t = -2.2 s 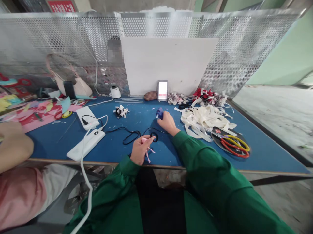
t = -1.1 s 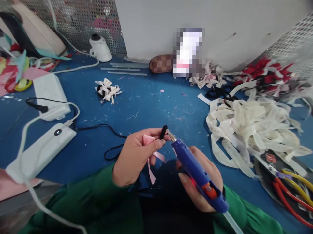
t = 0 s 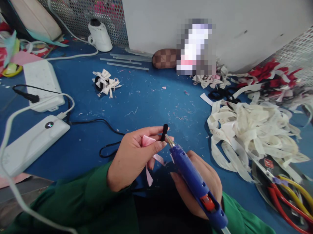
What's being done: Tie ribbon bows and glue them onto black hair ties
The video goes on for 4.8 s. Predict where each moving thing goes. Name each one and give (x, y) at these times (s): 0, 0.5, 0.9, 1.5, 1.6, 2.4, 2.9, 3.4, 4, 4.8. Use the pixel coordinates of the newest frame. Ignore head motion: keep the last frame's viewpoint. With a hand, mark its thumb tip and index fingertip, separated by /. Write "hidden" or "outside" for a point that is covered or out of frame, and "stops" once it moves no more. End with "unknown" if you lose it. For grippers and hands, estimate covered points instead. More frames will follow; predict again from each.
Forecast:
blue hot glue gun: (196, 182) (195, 181) (195, 181) (195, 181) (195, 181) (194, 183) (194, 182) (197, 182) (196, 179) (220, 169)
right hand: (177, 168)/(184, 180) (176, 166)/(184, 179) (175, 166)/(184, 178) (175, 165)/(185, 178) (176, 165)/(186, 178) (174, 170)/(186, 182) (174, 170)/(185, 181) (175, 169)/(185, 179) (176, 168)/(185, 178) (186, 161)/(191, 160)

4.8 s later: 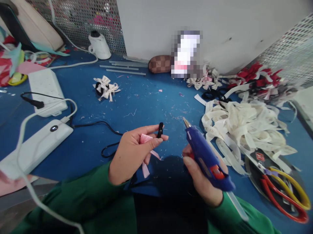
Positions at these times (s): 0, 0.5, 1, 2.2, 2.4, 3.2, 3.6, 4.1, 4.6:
blue hot glue gun: (206, 156) (181, 146) (148, 138) (137, 118) stops
pink ribbon bow: (146, 144) (128, 140) (108, 137) (166, 131) (169, 133) (189, 127) (188, 126) (189, 128) (203, 126)
black hair tie: (160, 130) (143, 124) (121, 117) (177, 119) (177, 123) (179, 123) (171, 119) (173, 120) (179, 121)
left hand: (164, 137)/(163, 126) (148, 133)/(148, 114) (126, 125)/(124, 110) (189, 128)/(183, 116) (183, 116)/(178, 119) (184, 116)/(183, 120) (189, 132)/(183, 117) (188, 134)/(186, 121) (188, 131)/(190, 125)
right hand: (182, 155)/(185, 154) (171, 150)/(171, 138) (165, 130)/(163, 125) (195, 129)/(192, 129) (190, 136)/(186, 137) (205, 130)/(199, 132) (202, 129)/(197, 129) (189, 134)/(188, 131) (208, 126)/(202, 126)

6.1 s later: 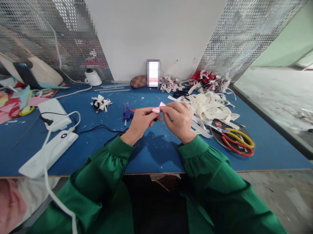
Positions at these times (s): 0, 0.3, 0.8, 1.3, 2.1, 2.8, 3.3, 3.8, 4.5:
pink ribbon bow: (159, 108) (159, 108) (158, 108) (160, 108) (161, 113) (161, 119) (160, 122) (160, 114) (161, 113)
left hand: (161, 111)/(163, 114) (161, 111)/(161, 117) (159, 107)/(157, 115) (158, 107)/(157, 113) (160, 113)/(158, 117) (162, 116)/(159, 120) (160, 121)/(157, 125) (160, 113)/(158, 118) (159, 115)/(157, 112)
right hand: (165, 110)/(160, 110) (165, 110)/(159, 111) (164, 111)/(157, 112) (175, 101)/(169, 100) (159, 114)/(162, 110) (162, 111)/(163, 113) (161, 114)/(161, 117) (160, 108)/(161, 115) (158, 112)/(159, 116)

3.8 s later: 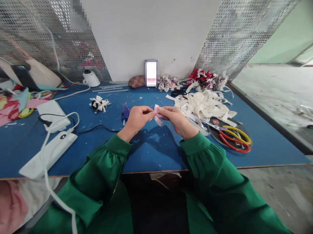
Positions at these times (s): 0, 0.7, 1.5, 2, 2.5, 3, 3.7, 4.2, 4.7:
left hand: (157, 112)/(155, 117) (157, 114)/(154, 111) (153, 110)/(152, 112) (163, 111)/(157, 113) (155, 107)/(155, 109) (156, 110)/(155, 113) (155, 109)/(152, 114) (155, 111)/(153, 117) (157, 107)/(153, 117)
right hand: (157, 107)/(158, 114) (155, 111)/(156, 115) (155, 112)/(157, 117) (159, 107)/(160, 113) (161, 105)/(159, 111) (158, 106)/(162, 114) (165, 100)/(161, 105) (156, 110)/(157, 113) (158, 108)/(159, 113)

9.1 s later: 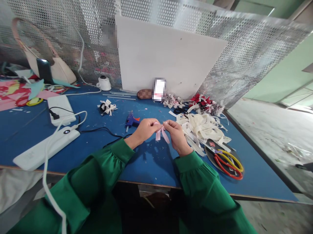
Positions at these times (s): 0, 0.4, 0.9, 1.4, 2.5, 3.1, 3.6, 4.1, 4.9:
left hand: (163, 125)/(159, 130) (164, 122)/(158, 128) (164, 123)/(157, 130) (162, 124)/(158, 130) (163, 124)/(157, 130) (165, 124)/(158, 131) (165, 123)/(158, 129) (167, 124)/(159, 130) (162, 116)/(158, 129)

